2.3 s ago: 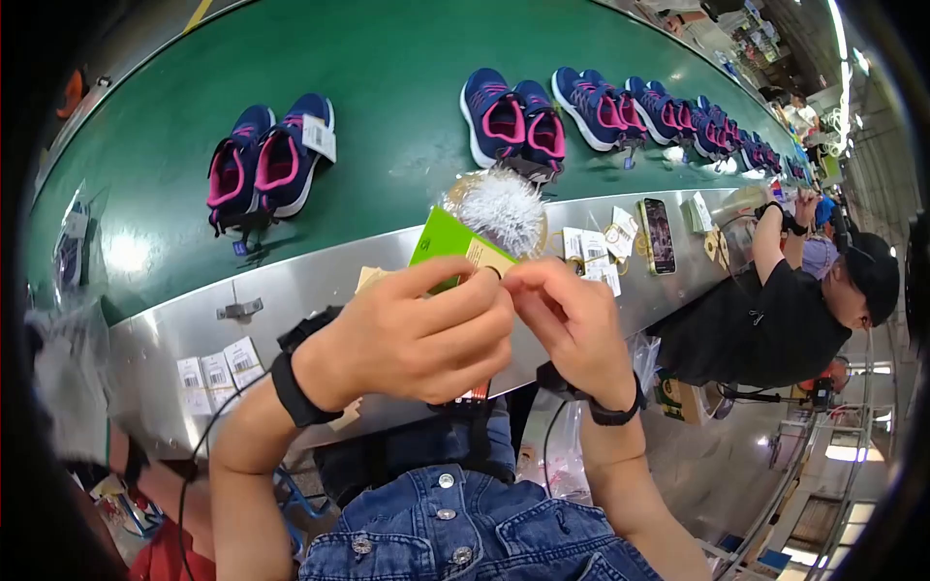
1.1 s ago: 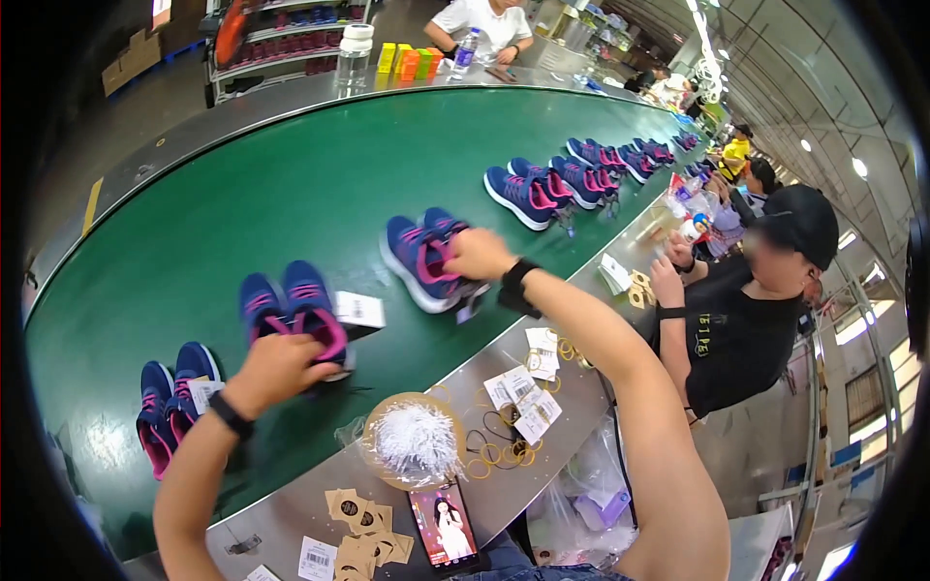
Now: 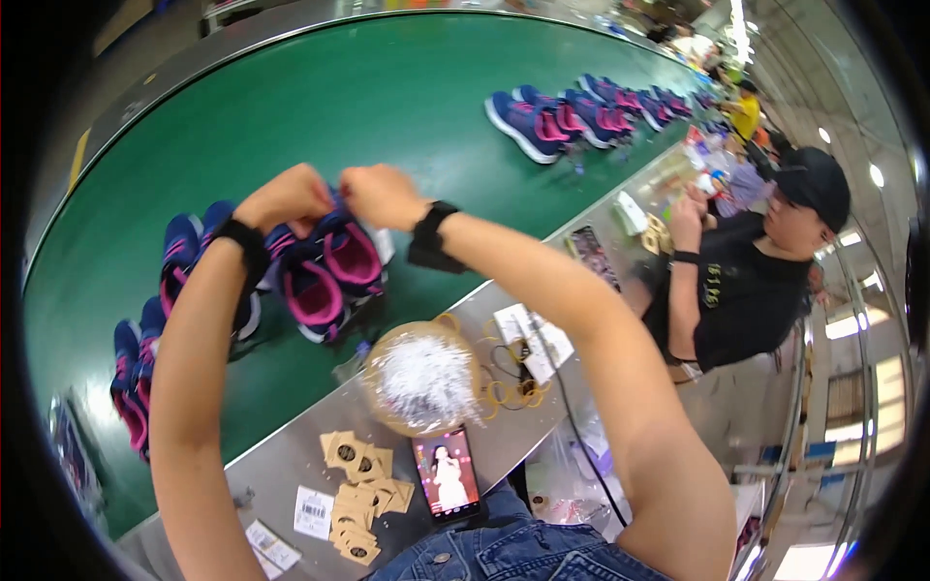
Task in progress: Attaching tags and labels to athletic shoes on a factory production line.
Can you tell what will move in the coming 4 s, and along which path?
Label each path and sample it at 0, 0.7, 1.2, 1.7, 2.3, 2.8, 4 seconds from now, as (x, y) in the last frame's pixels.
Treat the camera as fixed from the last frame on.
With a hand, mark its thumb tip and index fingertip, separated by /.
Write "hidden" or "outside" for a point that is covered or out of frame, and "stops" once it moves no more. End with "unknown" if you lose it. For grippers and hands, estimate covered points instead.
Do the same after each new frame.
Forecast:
pair of navy and pink sneakers: (331, 269) (180, 457) stops
green and white barcode hang tag with brown label: (378, 243) (338, 229) (321, 229) (309, 236) (296, 245) (284, 256) (194, 439)
left hand: (328, 213)/(325, 219) (298, 210)/(303, 206) (288, 200)/(295, 194) (282, 205)/(279, 197) (272, 216)/(266, 205) (257, 231)/(254, 213) (457, 409)/(492, 348)
right hand: (352, 197)/(349, 194) (321, 191)/(325, 178) (306, 182)/(300, 174) (289, 192)/(284, 187) (276, 211)/(273, 198) (260, 222)/(259, 210) (488, 404)/(481, 396)

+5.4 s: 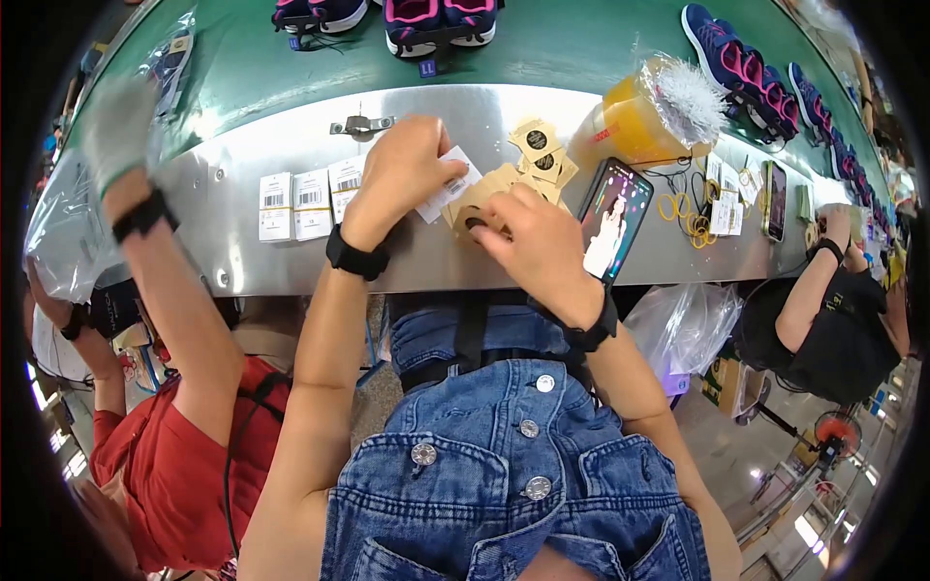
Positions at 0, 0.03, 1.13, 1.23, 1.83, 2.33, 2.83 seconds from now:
green and white barcode hang tag with brown label: (448, 184) (448, 183) (538, 193) (541, 193) (561, 190) (603, 124) (772, 215)
left hand: (457, 167)/(438, 148) (455, 168)/(435, 151) (539, 173)/(528, 160) (541, 174)/(532, 163) (563, 182)/(553, 170) (605, 201)/(621, 195) (734, 19)/(720, 17)
right hand: (483, 236)/(484, 210) (490, 229)/(491, 205) (580, 190)/(572, 171) (581, 192)/(579, 161) (593, 191)/(596, 155) (644, 178)/(645, 168) (828, 233)/(827, 227)

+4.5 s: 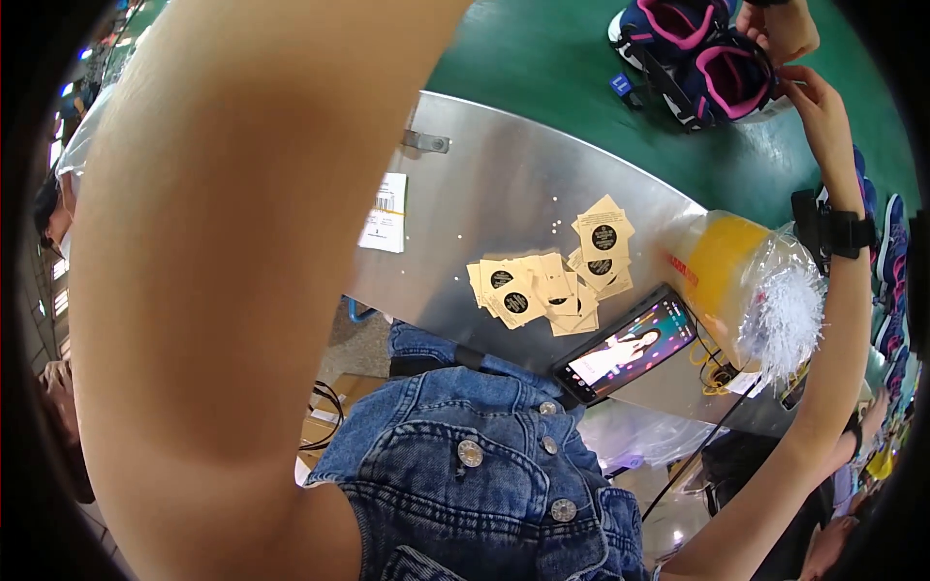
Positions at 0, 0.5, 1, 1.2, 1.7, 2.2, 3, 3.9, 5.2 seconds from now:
pair of navy and pink sneakers: (695, 58) (721, 101) (746, 82) (746, 82) (746, 82) (746, 82) (746, 82) (746, 82) hidden
green and white barcode hang tag with brown label: (770, 110) (777, 111) (785, 112) (779, 105) (769, 99) (755, 93) (729, 85) (729, 85) hidden
left hand: (755, 39)/(748, 37) (785, 95)/(786, 94) (784, 61)/(784, 69) (781, 57)/(781, 62) (781, 66)/(780, 56) (772, 75)/(777, 67) (743, 21)/(756, 5) (726, 323)/(739, 328) (711, 259)/(708, 245)
right hand: (768, 55)/(761, 44) (801, 105)/(798, 98) (822, 102)/(808, 85) (810, 88)/(801, 73) (788, 72)/(784, 61) (780, 73)/(777, 65) (838, 229)/(833, 223) (769, 454)/(778, 453) (827, 419)/(830, 420)

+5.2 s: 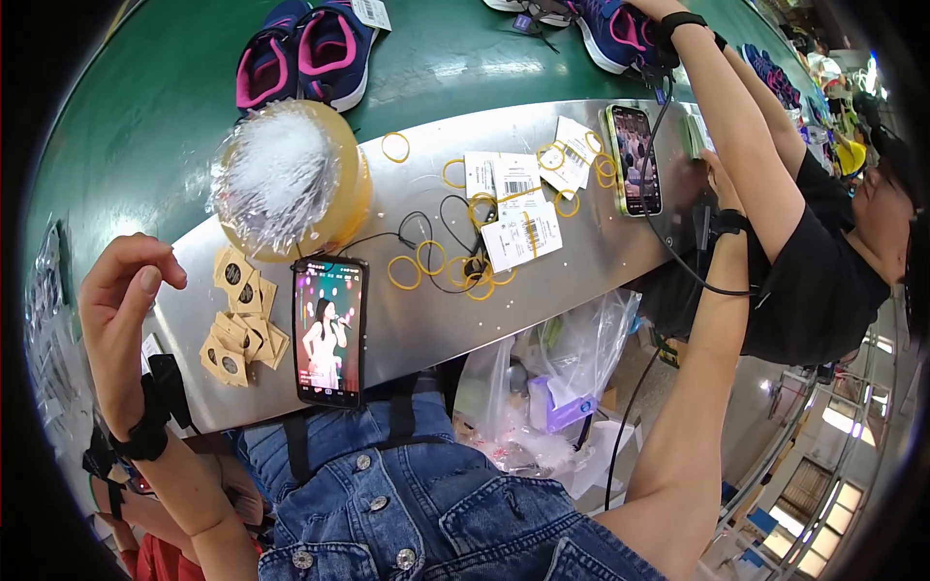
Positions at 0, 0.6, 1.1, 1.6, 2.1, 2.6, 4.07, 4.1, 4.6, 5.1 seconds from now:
pair of navy and pink sneakers: (530, 9) (530, 9) (530, 9) (530, 9) (530, 9) (530, 9) (530, 9) (530, 9) (530, 9) outside
small stack of white barcode tags: hidden (660, 304) (169, 308) (187, 303) (195, 303) stops
green and white barcode hang tag with brown label: hidden hidden hidden hidden (205, 295) (224, 350) (234, 261) (235, 261) (347, 126) (417, 189)
left hand: (156, 269)/(166, 257) (282, 379)/(289, 363) (177, 321)/(187, 271) (185, 286)/(181, 270) (190, 282)/(188, 293) (205, 348)/(202, 339) (228, 268)/(226, 242) (229, 272)/(221, 247) (282, 201)/(297, 148) (426, 19)/outside
right hand: (708, 151)/(714, 149) (658, 333)/(659, 322) (230, 343)/(207, 314) (247, 356)/(247, 338) (254, 344)/(259, 327) (244, 334)/(235, 315) (276, 273)/(220, 192) (277, 270)/(228, 193) (417, 172)/(422, 136) (468, 223)/(461, 202)

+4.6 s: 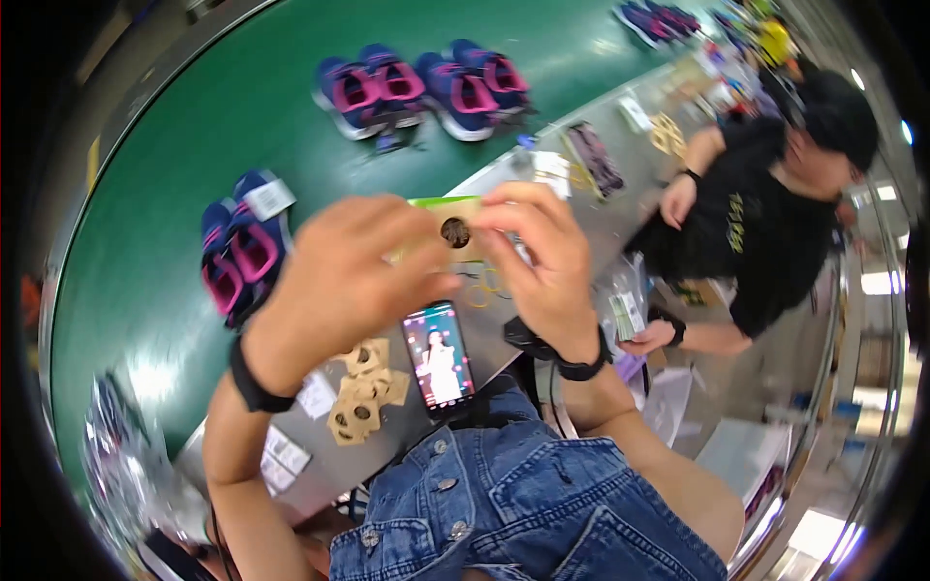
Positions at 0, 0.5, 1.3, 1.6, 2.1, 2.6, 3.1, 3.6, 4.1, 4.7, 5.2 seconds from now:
pair of navy and pink sneakers: (371, 90) (380, 84) (283, 187) (262, 201) (255, 217) (255, 218) (196, 234) stops
green and white barcode hang tag with brown label: (443, 225) (481, 243) (675, 29) (577, 65) (376, 192) (349, 191) (322, 191) (297, 191) (275, 192) (263, 208) (260, 217)
left hand: (420, 271)/(424, 243) (399, 121)/(400, 98) (303, 261)/(298, 246) (310, 259)/(301, 246) (286, 178)/(286, 175) (269, 199)/(272, 198) (279, 181)/(280, 173) (262, 199)/(261, 197) (234, 181)/(245, 178) (235, 200)/(232, 189) (235, 212)/(232, 194)
right hand: (482, 236)/(482, 220) (509, 251)/(502, 242) (682, 12)/(713, 8) (511, 30)/(506, 26) (330, 194)/(331, 195) (304, 180)/(299, 174) (297, 168)/(297, 168) (274, 187)/(273, 185) (251, 175)/(247, 176) (238, 191)/(238, 186) (236, 202)/(233, 190)

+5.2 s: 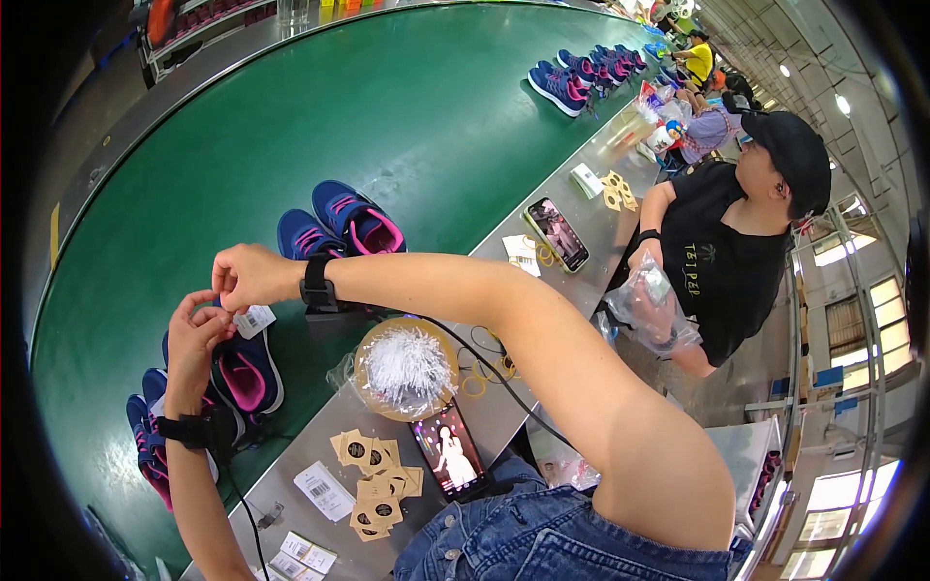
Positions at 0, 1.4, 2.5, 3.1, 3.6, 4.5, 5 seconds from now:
pair of navy and pink sneakers: (341, 225) (341, 225) (341, 225) (341, 225) (302, 265) (203, 358) (203, 358)
green and white barcode hang tag with brown label: (254, 320) (197, 402) stops
white barcode hang tag: hidden hidden (314, 518) (350, 501) (344, 497) (394, 470) (448, 388)
left hand: (226, 314)/(217, 292) (254, 425)/(253, 423) (304, 518)/(302, 519) (338, 501)/(328, 495) (337, 499)/(331, 494) (386, 480)/(385, 470) (442, 397)/(444, 386)
right hand: (226, 303)/(219, 289) (462, 404)/(453, 394) (388, 484)/(379, 475) (364, 361)/(352, 344) (311, 311)/(327, 269) (417, 321)/(426, 309) (608, 324)/(587, 313)

